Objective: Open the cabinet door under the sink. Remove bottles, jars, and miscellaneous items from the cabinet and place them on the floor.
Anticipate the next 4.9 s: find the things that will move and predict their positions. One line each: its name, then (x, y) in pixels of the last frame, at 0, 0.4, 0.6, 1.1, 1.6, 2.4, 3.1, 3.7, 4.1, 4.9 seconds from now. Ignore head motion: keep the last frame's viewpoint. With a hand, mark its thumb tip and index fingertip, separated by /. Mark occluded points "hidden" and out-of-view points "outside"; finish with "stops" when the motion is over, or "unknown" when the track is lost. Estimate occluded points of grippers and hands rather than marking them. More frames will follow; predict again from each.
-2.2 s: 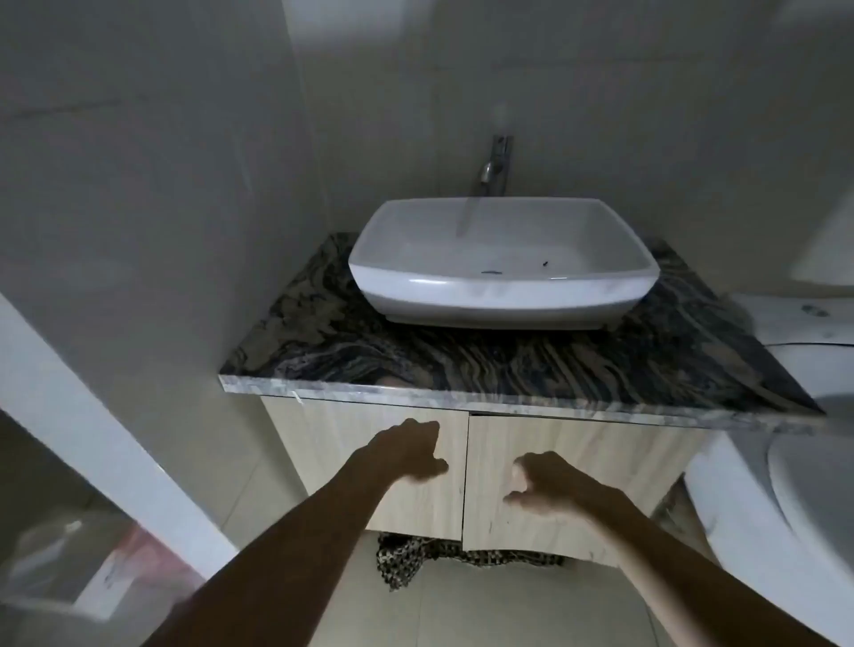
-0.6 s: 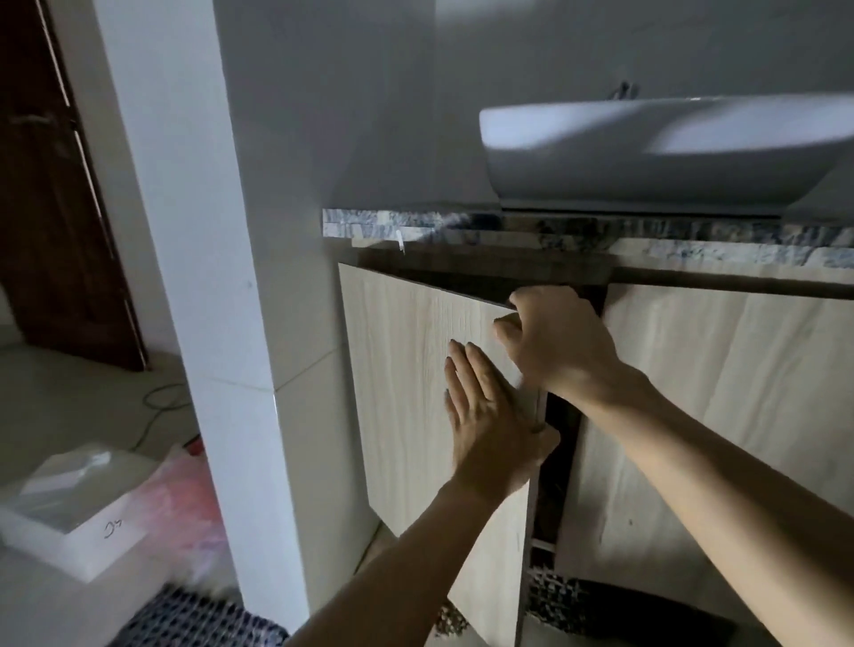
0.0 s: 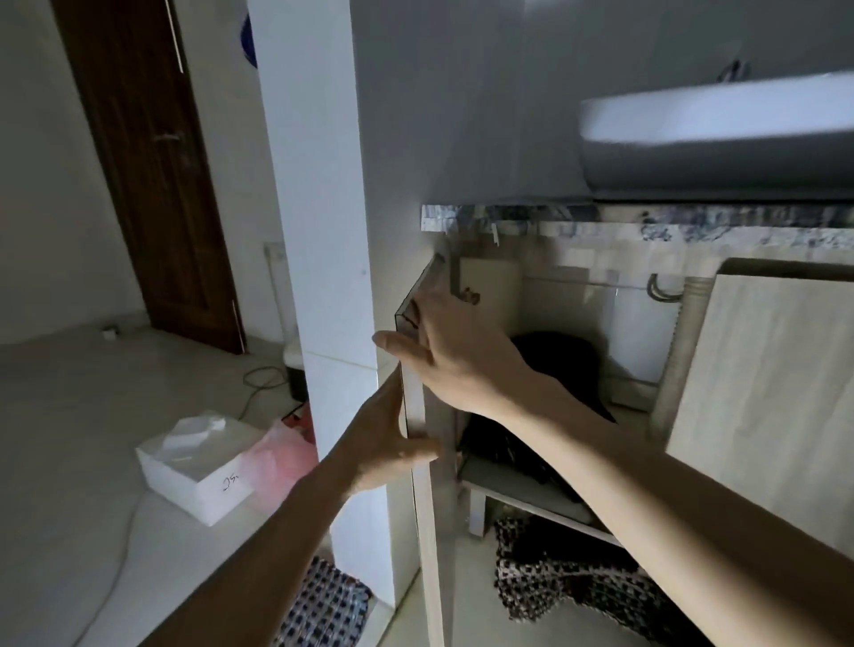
light wood cabinet door: (427, 467) (389, 456) (380, 458) (372, 441) (451, 442) stops
light wood cabinet door: (771, 420) (771, 420) (771, 420) (771, 420) (771, 420) outside outside outside outside outside
left hand: (434, 444)/(435, 367) (357, 415)/(342, 428) (340, 405)/(326, 397) (333, 364)/(240, 342) (693, 383)/(642, 338) (744, 401)/(717, 387) outside outside outside (738, 555)/(715, 515)
right hand: (376, 331)/(422, 342) (293, 339)/(334, 328) (298, 350)/(332, 329) (563, 365)/(580, 331) (789, 339)/(801, 290) (826, 304)/outside outside outside outside outside

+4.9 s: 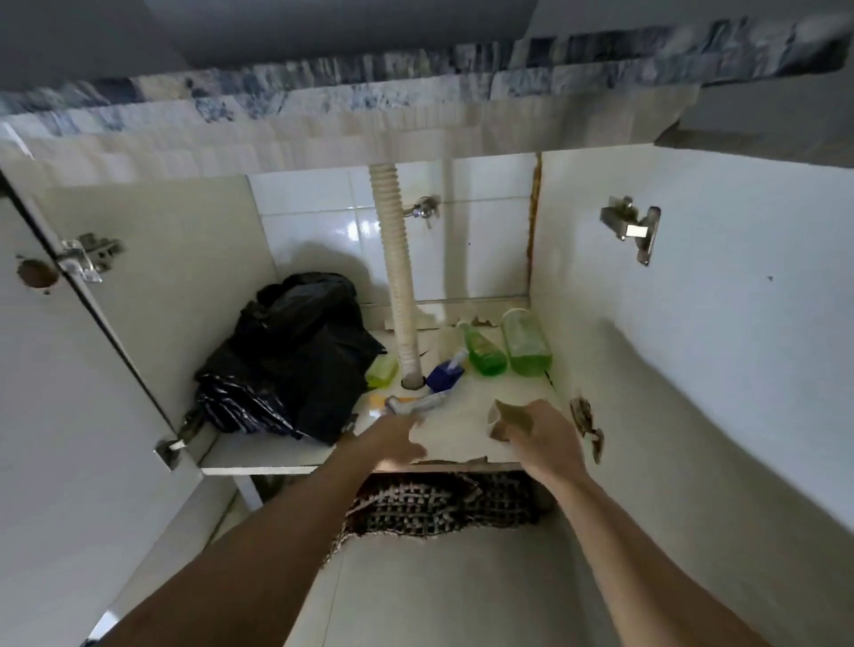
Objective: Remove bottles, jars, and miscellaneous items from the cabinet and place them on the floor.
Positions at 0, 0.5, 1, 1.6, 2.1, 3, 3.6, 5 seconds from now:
large pump bottle of green soap: (526, 341) (526, 341) (526, 341) (514, 340) (493, 317) (487, 540) (508, 584) hidden
left hand: (428, 448)/(419, 416) (466, 384)/(461, 381) (496, 326)/(498, 334) (508, 317)/(509, 325) (488, 303)/(489, 315) (516, 543)/(501, 482) (507, 602)/(509, 542) (464, 339)/(451, 340)
right hand: (506, 417)/(508, 426) (513, 385)/(524, 377) (513, 343)/(535, 337) (507, 325)/(521, 347) (489, 332)/(496, 335) (494, 518)/(494, 486) (536, 583)/(519, 526) (476, 374)/(499, 348)

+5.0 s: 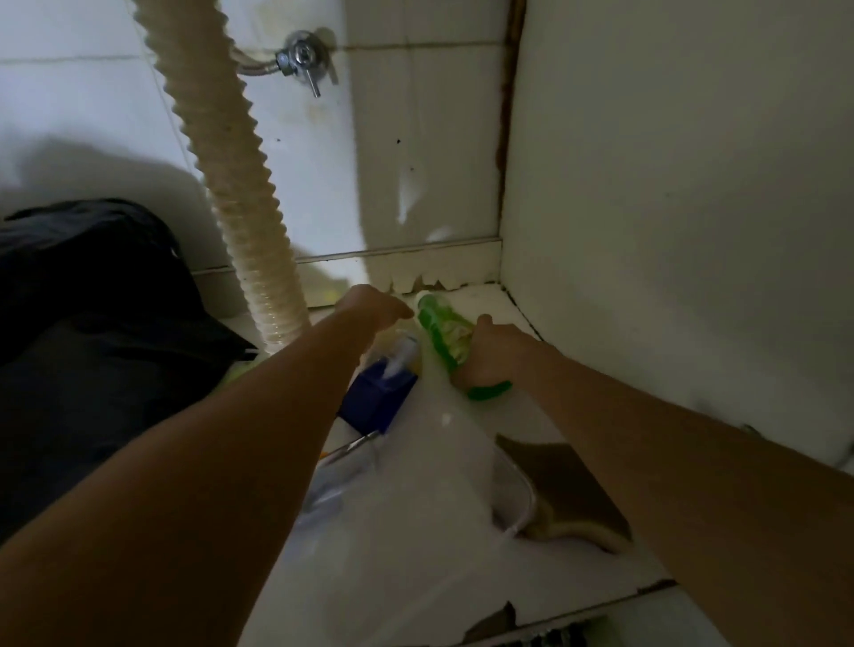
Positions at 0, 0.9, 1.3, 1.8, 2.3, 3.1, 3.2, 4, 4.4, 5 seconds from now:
green dish soap bottle with white cap: (456, 344) (581, 356) (448, 429) (432, 590) outside outside outside outside stops
square pale amber pump bottle: (394, 340) (396, 291) (232, 537) outside outside outside outside hidden hidden hidden
small yellow pump bottle: (242, 399) (242, 399) (242, 399) (242, 399) (242, 399) (242, 399) (242, 399) (242, 399) (264, 380) (243, 356)
small blue pump bottle: (379, 391) (379, 391) (379, 391) (379, 391) (379, 391) (379, 391) (379, 391) (379, 391) (379, 402) (392, 371)
left hand: (415, 314)/(389, 321) (398, 285)/(357, 245) (153, 615)/(224, 483) outside outside outside outside (204, 518)/(200, 489) (257, 396)/(232, 375) (244, 377)/(189, 347)
right hand: (447, 382)/(480, 326) (659, 585)/(540, 405) unknown

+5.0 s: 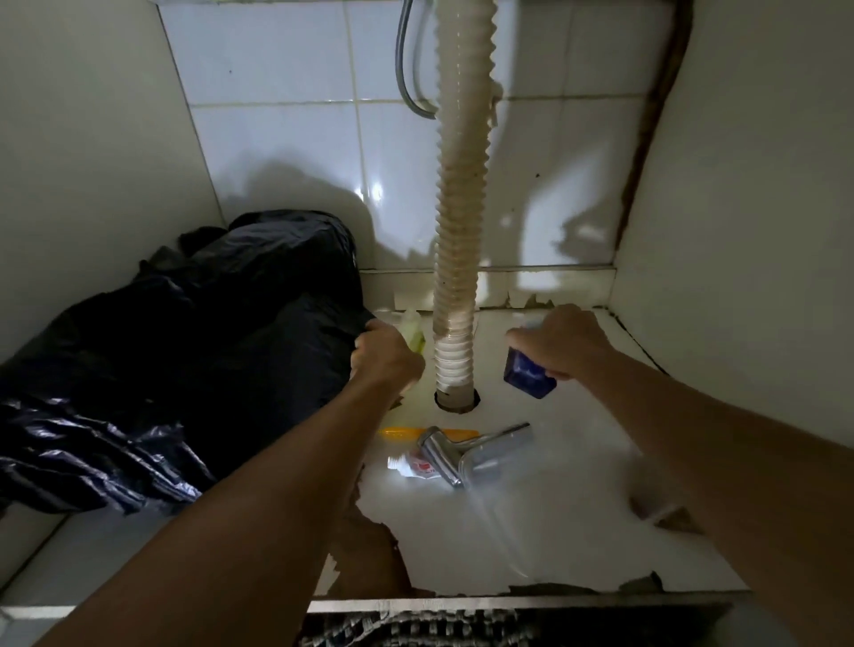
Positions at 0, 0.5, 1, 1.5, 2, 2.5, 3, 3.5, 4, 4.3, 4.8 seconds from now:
small yellow pump bottle: (411, 340) (371, 468) outside outside outside outside stops
small blue pump bottle: (531, 370) (568, 474) outside outside outside outside stops
clear plastic container: (560, 504) (560, 504) (560, 504) (560, 504) (560, 504) (560, 504) (612, 525) (687, 571) hidden hidden hidden
brown and pink sponge: (660, 500) (660, 500) (660, 500) (660, 500) (660, 500) (670, 485) (679, 470) (692, 446) outside outside outside
left hand: (409, 357)/(366, 328) (394, 498)/(396, 472) outside outside outside (408, 587)/(400, 548) (602, 590)/(538, 519) (564, 569)/(552, 551) outside unknown
right hand: (510, 334)/(534, 347) (592, 443)/(578, 453) outside outside outside (632, 556)/(635, 562) (702, 494)/(698, 470) (712, 455)/(722, 486) outside outside outside

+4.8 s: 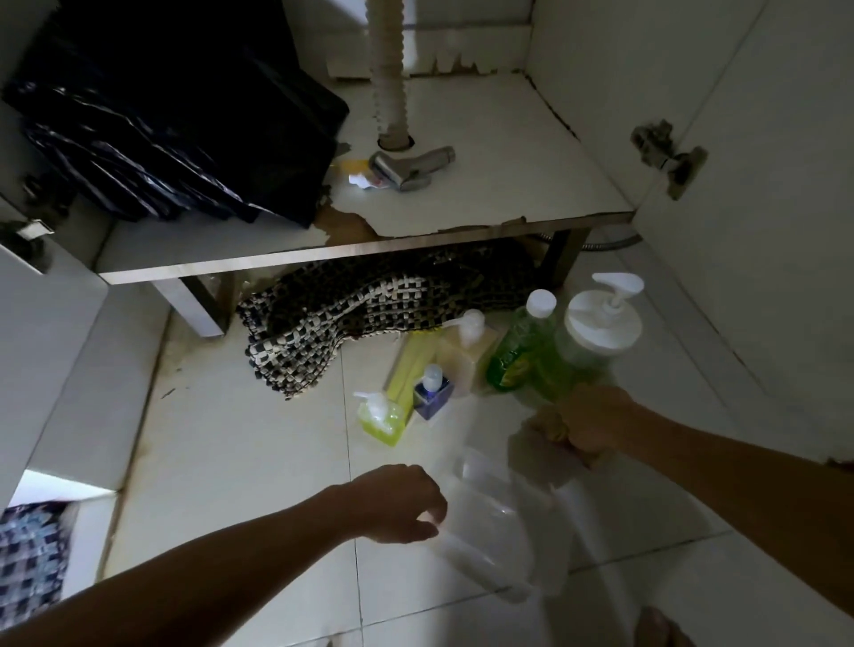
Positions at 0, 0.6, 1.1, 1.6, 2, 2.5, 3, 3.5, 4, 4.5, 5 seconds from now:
clear plastic container: (491, 524) (573, 525) stops
brown and pink sponge: (567, 434) (560, 451) stops
chrome spray head: (407, 168) (407, 168) (407, 168) (415, 172) (453, 164) (495, 146) (451, 265) (392, 435) (417, 539) (487, 477) (491, 461)
toothpaste tube and orange toothbrush: (362, 175) (362, 175) (362, 175) (381, 176) (413, 156) (414, 102) (340, 158) (283, 399) (345, 519) (416, 504) (434, 484)
left hand: (437, 522)/(440, 514) (439, 347)/(447, 340) (365, 187)/(358, 164) (381, 191)/(372, 168) (388, 176)/(389, 163) (399, 129)/(389, 126) (335, 172)/(329, 177) (282, 394)/(281, 390) (339, 508)/(343, 509) (421, 505)/(421, 503) (447, 480)/(436, 486)
right hand: (566, 426)/(564, 423) (480, 301)/(497, 315) (462, 165)/(445, 154) (436, 176)/(435, 168) (465, 177)/(472, 176) (490, 172)/(516, 185) (442, 285)/(470, 296) (386, 447)/(411, 445) (419, 547)/(420, 529) (482, 470)/(483, 451) (493, 455)/(490, 442)

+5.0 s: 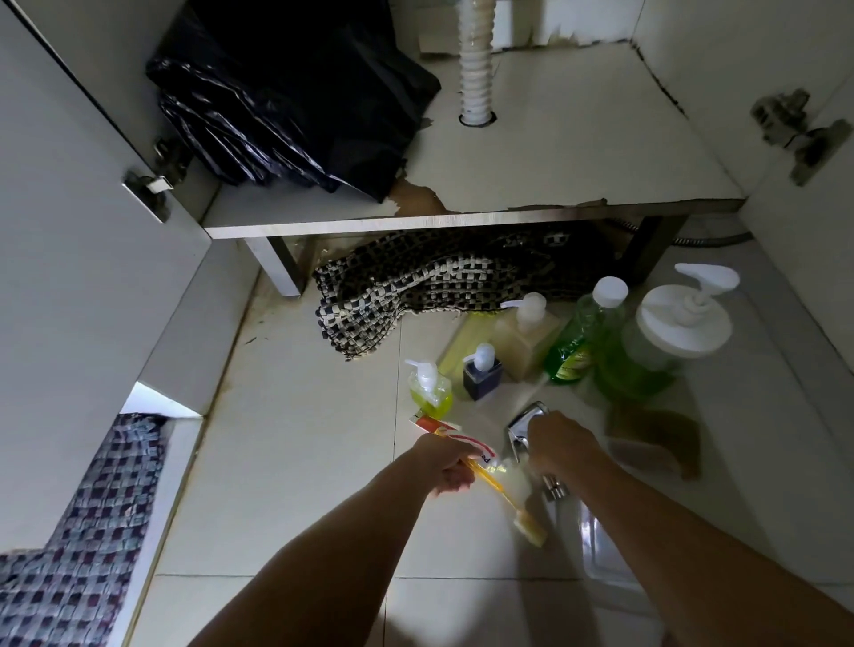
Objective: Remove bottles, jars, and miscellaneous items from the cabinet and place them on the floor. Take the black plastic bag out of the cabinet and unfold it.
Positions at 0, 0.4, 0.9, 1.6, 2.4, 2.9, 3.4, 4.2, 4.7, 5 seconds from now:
black plastic bag: (296, 96) (296, 96) (296, 96) (265, 74) (248, 87) outside (5, 58) outside hidden hidden
left hand: (486, 460)/(474, 464) (425, 425)/(405, 430) (261, 130)/(270, 136) (250, 82)/(244, 98) (249, 112)/(238, 124) (238, 96)/(237, 113) (72, 190)/(71, 218) (199, 524)/(115, 558) (333, 529)/(286, 527) (595, 509)/(547, 494)
right hand: (538, 445)/(536, 431) (479, 426)/(498, 428) (373, 188)/(399, 187) (278, 56)/(276, 60) (291, 88)/(326, 81) (282, 64)/(294, 50) (180, 220)/(195, 207) (276, 555)/(308, 506) (430, 506)/(425, 492) (639, 467)/(640, 479)

